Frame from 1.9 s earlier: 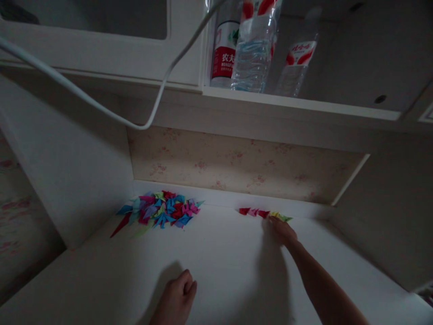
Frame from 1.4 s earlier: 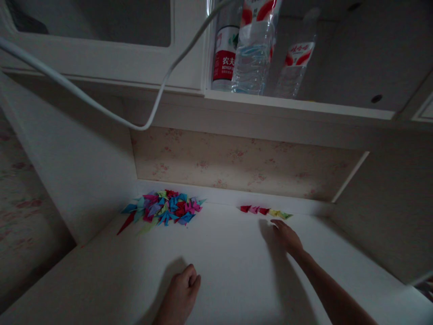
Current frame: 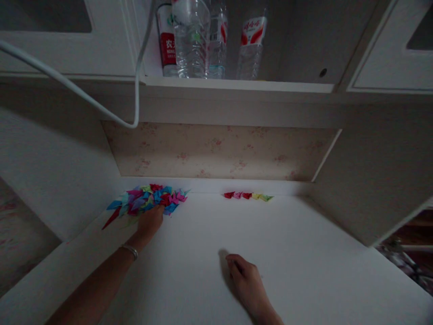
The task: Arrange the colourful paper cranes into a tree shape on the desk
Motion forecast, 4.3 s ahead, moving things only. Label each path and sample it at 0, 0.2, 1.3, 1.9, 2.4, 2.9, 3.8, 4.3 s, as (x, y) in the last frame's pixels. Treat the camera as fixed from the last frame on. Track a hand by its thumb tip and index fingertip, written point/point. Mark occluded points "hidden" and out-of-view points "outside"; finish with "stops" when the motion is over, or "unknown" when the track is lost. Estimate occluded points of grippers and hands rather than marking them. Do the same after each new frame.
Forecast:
blue paper crane: (170, 209) (170, 209) (175, 209) (223, 201) (229, 200) stops
left hand: (161, 210)/(163, 210) (162, 211)/(164, 207) (167, 211)/(170, 210) (217, 203)/(216, 202) (225, 200)/(223, 197) (219, 208)/(219, 207) (174, 262)/(167, 273) (173, 263)/(168, 273)

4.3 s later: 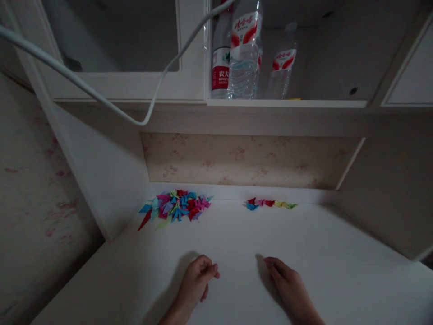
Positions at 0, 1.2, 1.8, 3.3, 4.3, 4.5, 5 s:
right hand: (267, 260)/(263, 261) (264, 264)/(260, 265) (264, 266)/(260, 266) (263, 266)/(259, 266) (201, 221)/(195, 217) (202, 221)/(197, 216) (199, 219)/(194, 215)

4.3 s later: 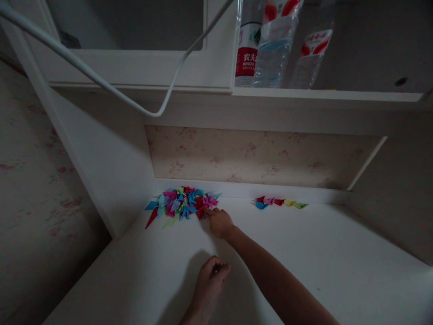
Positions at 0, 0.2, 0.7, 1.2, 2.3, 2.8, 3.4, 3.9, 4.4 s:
red paper crane: (201, 212) (201, 212) (201, 212) (203, 209) (275, 209) (272, 207) stops
left hand: (230, 263)/(223, 272) (230, 264)/(225, 272) (228, 266)/(226, 274) (230, 262)/(225, 272) (236, 263)/(224, 275) (236, 263)/(225, 277) (238, 273)/(231, 284) (239, 278)/(233, 289) (226, 237)/(226, 243)
right hand: (212, 222)/(205, 217) (212, 222)/(206, 216) (209, 220)/(203, 215) (210, 214)/(203, 211) (284, 207)/(279, 208) (279, 205)/(274, 205) (291, 239)/(284, 234) (283, 284)/(275, 286) (282, 283)/(276, 290)

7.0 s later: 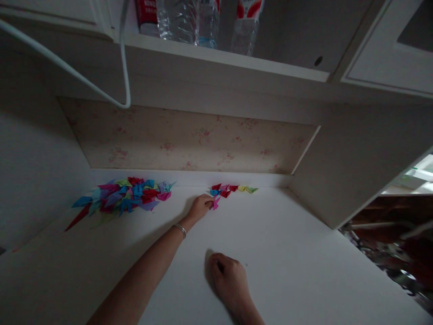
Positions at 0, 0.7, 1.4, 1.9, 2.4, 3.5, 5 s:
left hand: (211, 203)/(215, 203) (210, 201)/(216, 200) (211, 209)/(216, 206) (211, 211)/(216, 210) (213, 211)/(216, 210) (207, 214)/(211, 213) (144, 253)/(144, 251)
right hand: (215, 261)/(208, 264) (215, 261)/(208, 265) (215, 259)/(209, 265) (215, 261)/(208, 264) (216, 260)/(208, 265) (215, 261)/(209, 266) (142, 233)/(140, 237)

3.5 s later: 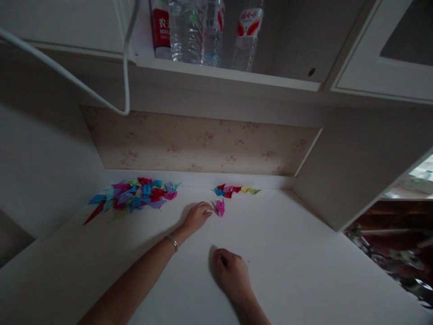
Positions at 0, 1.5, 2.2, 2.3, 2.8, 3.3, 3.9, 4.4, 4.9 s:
blue paper crane: (136, 204) (136, 204) (133, 204) (133, 204) (162, 221) (220, 221) stops
left hand: (211, 213)/(214, 212) (154, 245)/(153, 244) (155, 240)/(159, 235) (154, 241)/(159, 235) (154, 245)/(156, 244) (159, 244)/(159, 245) stops
right hand: (219, 255)/(213, 260) (153, 227)/(150, 231) unknown

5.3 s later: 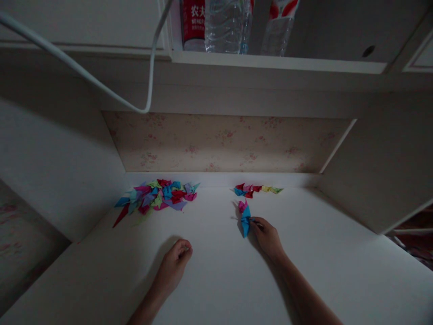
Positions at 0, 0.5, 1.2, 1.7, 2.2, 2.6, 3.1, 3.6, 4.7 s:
blue paper crane: (167, 192) (167, 192) (167, 192) (167, 192) (167, 192) (163, 196) (208, 245) (210, 259) (213, 262)
left hand: (192, 249)/(191, 250) (192, 249)/(191, 251) (190, 250)/(191, 251) (187, 259)/(194, 259) (187, 256)/(197, 257) (188, 250)/(193, 249) (199, 258)/(201, 253) (205, 273)/(207, 271) (208, 265)/(210, 270)
right hand: (252, 222)/(249, 220) (253, 221)/(249, 218) (264, 225)/(263, 221) (201, 222)/(198, 219) (159, 208)/(161, 203) (162, 202)/(160, 198) (211, 257)/(208, 255) (211, 271)/(208, 269) (208, 279)/(213, 247)

